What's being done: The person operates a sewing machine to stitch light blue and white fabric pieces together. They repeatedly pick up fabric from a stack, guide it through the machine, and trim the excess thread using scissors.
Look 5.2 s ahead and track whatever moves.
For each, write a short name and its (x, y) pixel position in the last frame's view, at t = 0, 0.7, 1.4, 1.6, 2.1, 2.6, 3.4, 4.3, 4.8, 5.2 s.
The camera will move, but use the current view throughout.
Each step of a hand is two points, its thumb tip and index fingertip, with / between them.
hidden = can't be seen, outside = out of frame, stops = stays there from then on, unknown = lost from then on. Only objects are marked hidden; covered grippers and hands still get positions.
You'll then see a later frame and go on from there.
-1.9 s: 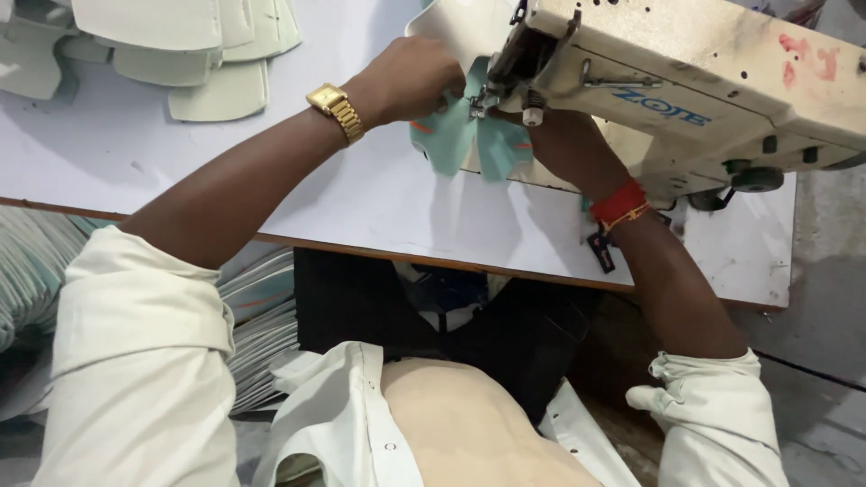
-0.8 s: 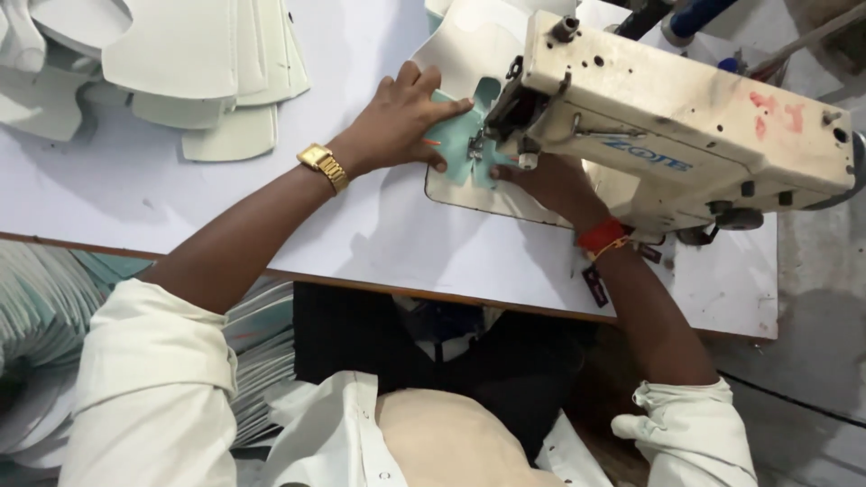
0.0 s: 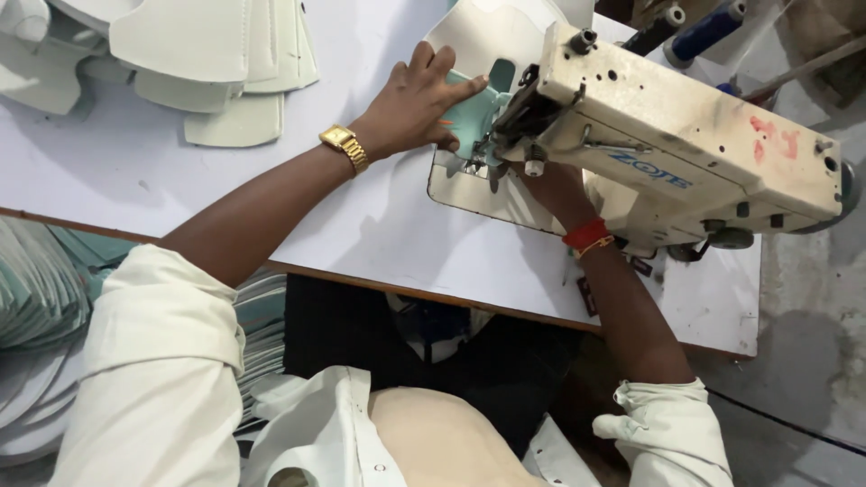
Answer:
light blue and white fabric shoe upper: (487, 78) (538, 24) stops
light blue and white fabric shoe upper: (176, 32) outside outside outside (518, 90) (530, 170) (503, 135) (504, 117) (494, 108) (493, 105)
left hand: (450, 152)/(485, 81) outside outside outside (457, 82)/(452, 20) (457, 211)/(476, 188) (450, 172)/(466, 160) (456, 150)/(467, 148) (454, 135)/(468, 135) (453, 131)/(470, 130)
right hand: (514, 170)/(515, 155) (502, 232)/(538, 184) (511, 219)/(545, 170) (525, 206)/(575, 157) (562, 199)/(576, 174) (575, 249)/(557, 222) (540, 195)/(509, 176) (515, 170)/(514, 148) (529, 173)/(529, 152) (538, 169)/(536, 160)

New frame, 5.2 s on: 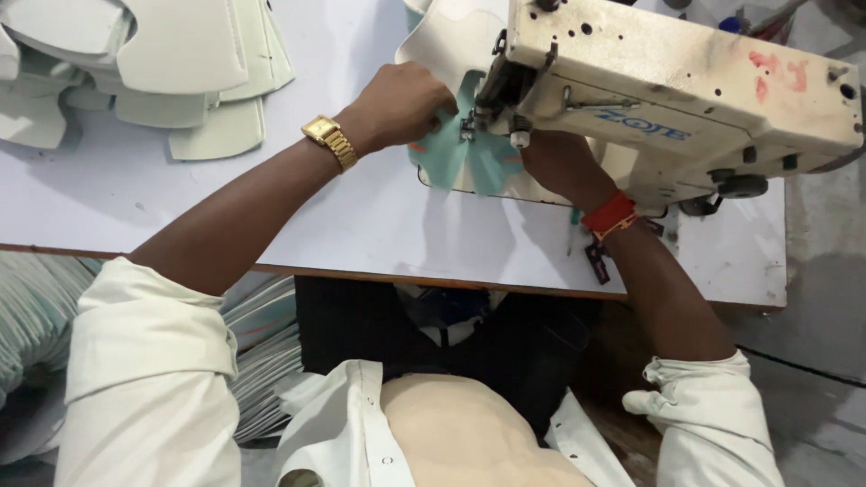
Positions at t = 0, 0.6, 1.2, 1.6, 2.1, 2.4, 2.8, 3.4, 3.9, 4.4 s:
light blue and white fabric shoe upper: (460, 88) (462, 70) (456, 70) (456, 74) (490, 19) stops
light blue and white fabric shoe upper: (169, 38) (169, 38) (169, 38) (169, 38) (169, 38) outside hidden (492, 48) (495, 161) (481, 148)
left hand: (428, 120)/(447, 116) (431, 150)/(460, 88) (434, 137)/(463, 72) (435, 136)/(464, 73) outside outside outside (437, 31)/(427, 0) (408, 160)/(431, 139) (471, 215)/(472, 198)
right hand: (525, 148)/(523, 139) (488, 168)/(513, 134) (489, 157)/(499, 133) (493, 157)/(502, 129) (478, 239)/(499, 187) (480, 231)/(502, 179) (494, 220)/(521, 169) (564, 145)/(571, 132) (579, 224)/(555, 192) (514, 217)/(501, 187)

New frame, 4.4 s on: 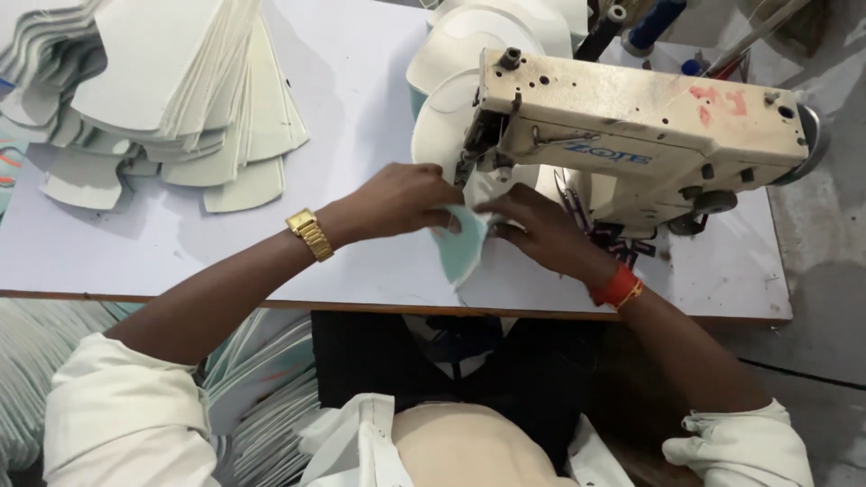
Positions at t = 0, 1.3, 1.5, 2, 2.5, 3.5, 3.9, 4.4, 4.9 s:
light blue and white fabric shoe upper: (456, 173) (446, 140) (443, 135) (442, 131) (440, 126) (428, 117) (441, 106) (458, 49) (458, 49)
light blue and white fabric shoe upper: (142, 47) (142, 47) (142, 47) (142, 47) (142, 47) (142, 47) (142, 47) (142, 47) outside
left hand: (453, 232)/(454, 218) (436, 174)/(445, 173) (432, 172)/(445, 165) (433, 167)/(438, 163) (433, 160)/(443, 147) (429, 180)/(448, 114) (442, 176)/(461, 116) outside outside
right hand: (496, 235)/(482, 209) (490, 185)/(470, 172) (489, 181)/(473, 167) (509, 179)/(501, 165) (508, 183)/(510, 164) (490, 186)/(495, 172) (498, 191)/(506, 171) (487, 234)/(509, 183) (480, 236)/(496, 185)

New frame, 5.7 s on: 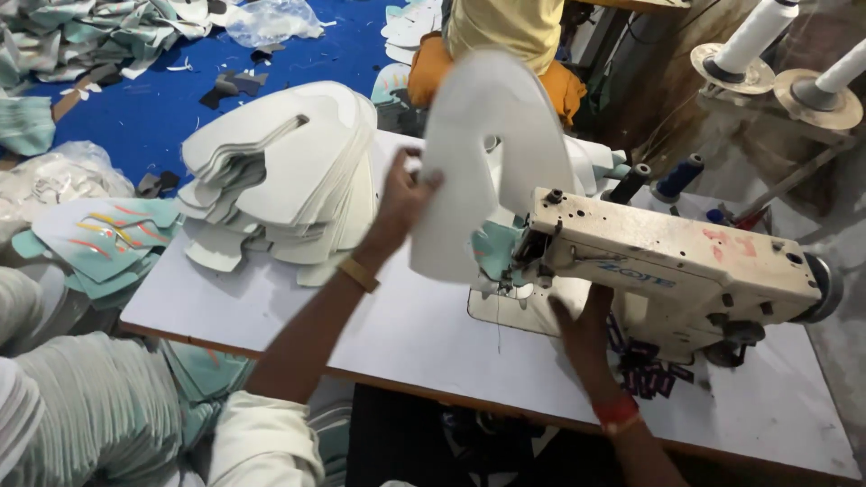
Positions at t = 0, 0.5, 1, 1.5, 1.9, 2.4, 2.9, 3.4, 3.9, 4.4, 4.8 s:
light blue and white fabric shoe upper: (484, 162) (513, 166) (502, 219) (513, 306) (508, 273) (500, 259) (496, 257) (491, 253) (492, 247) (498, 243) (497, 235)
left hand: (438, 170)/(425, 153) (457, 178)/(452, 153) (460, 234)/(452, 205) (468, 332)/(481, 313) (497, 322)/(498, 308) (475, 284)/(482, 283) (477, 284)/(483, 280) (472, 273)/(485, 272) (473, 272)/(485, 266) (475, 275)/(489, 255) (474, 299)/(494, 249)
right hand: (549, 299)/(592, 266) (578, 275)/(583, 260) (564, 303)/(576, 269) (580, 372)/(559, 345) (536, 326)/(526, 304) (542, 302)/(521, 290) (539, 294)/(518, 287) (536, 289)/(530, 279) (542, 291)/(548, 284) (534, 295)/(543, 282) (517, 302)/(532, 281)

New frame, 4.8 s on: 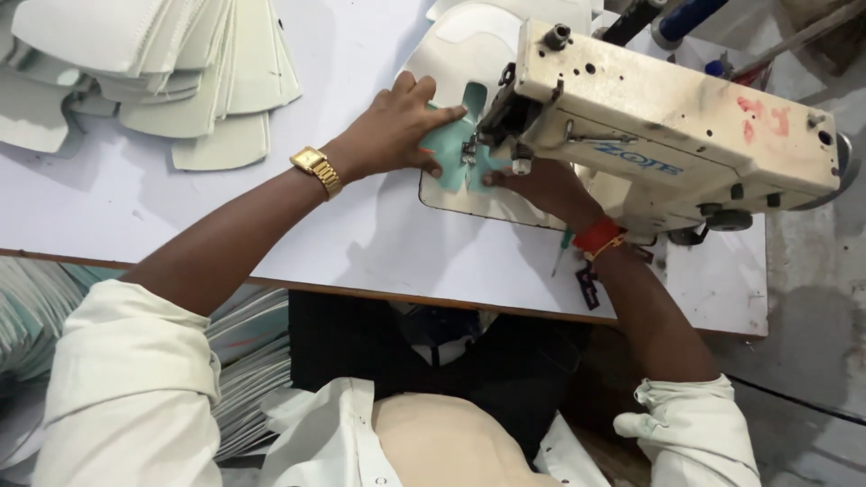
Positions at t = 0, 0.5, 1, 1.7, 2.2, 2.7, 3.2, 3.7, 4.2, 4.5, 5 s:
light blue and white fabric shoe upper: (467, 97) (465, 87) (475, 90) (489, 93) stops
light blue and white fabric shoe upper: (88, 30) (88, 30) (88, 30) outside outside outside (516, 165) (526, 167) (493, 153) (485, 141) (480, 133)
left hand: (433, 182)/(462, 117) (439, 160)/(464, 86) (447, 151)/(474, 89) outside outside outside (437, 153)/(447, 130) (480, 241)/(491, 224) (451, 181)/(464, 174) (450, 179)/(462, 172) (449, 171)/(461, 164)
right hand: (485, 186)/(501, 159) (487, 168)/(499, 143) (503, 172)/(512, 152) (498, 250)/(532, 200) (505, 249)/(538, 200) (547, 189)/(597, 160) (576, 230)/(578, 195) (526, 236)/(521, 217) (531, 197)/(502, 184) (533, 193)/(499, 180) (517, 188)/(496, 172)

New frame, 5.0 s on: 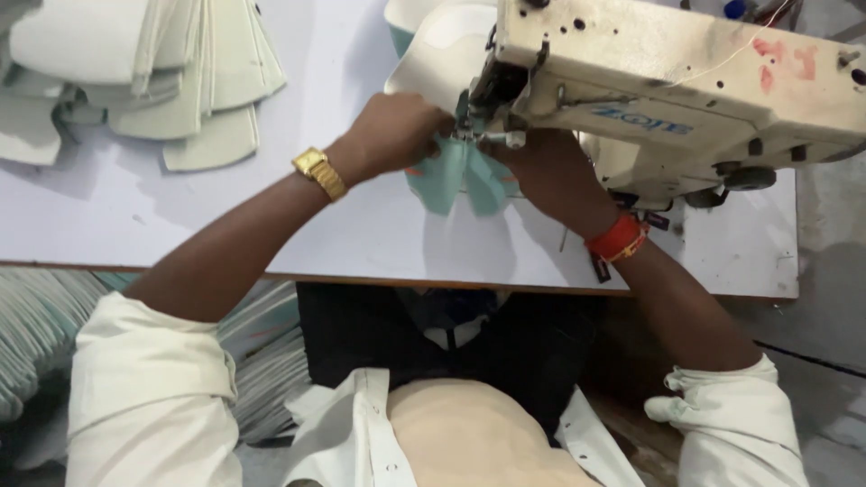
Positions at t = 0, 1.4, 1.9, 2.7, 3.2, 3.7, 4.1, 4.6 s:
light blue and white fabric shoe upper: (453, 106) (455, 82) (462, 71) (470, 60) (481, 54) (481, 54) (481, 54) hidden
light blue and white fabric shoe upper: (81, 34) (81, 34) (81, 34) (81, 34) (81, 34) outside hidden (477, 68)
left hand: (432, 149)/(444, 140) (430, 119)/(438, 110) (429, 155)/(449, 81) (439, 140)/(457, 71) outside outside outside (432, 46)/(421, 10)
right hand: (506, 161)/(482, 145) (520, 143)/(523, 132) (487, 162)/(507, 145) (494, 153)/(517, 124) (484, 259)/(504, 207) (519, 237)/(556, 189) (527, 230)/(561, 186) (552, 140)/(572, 112)

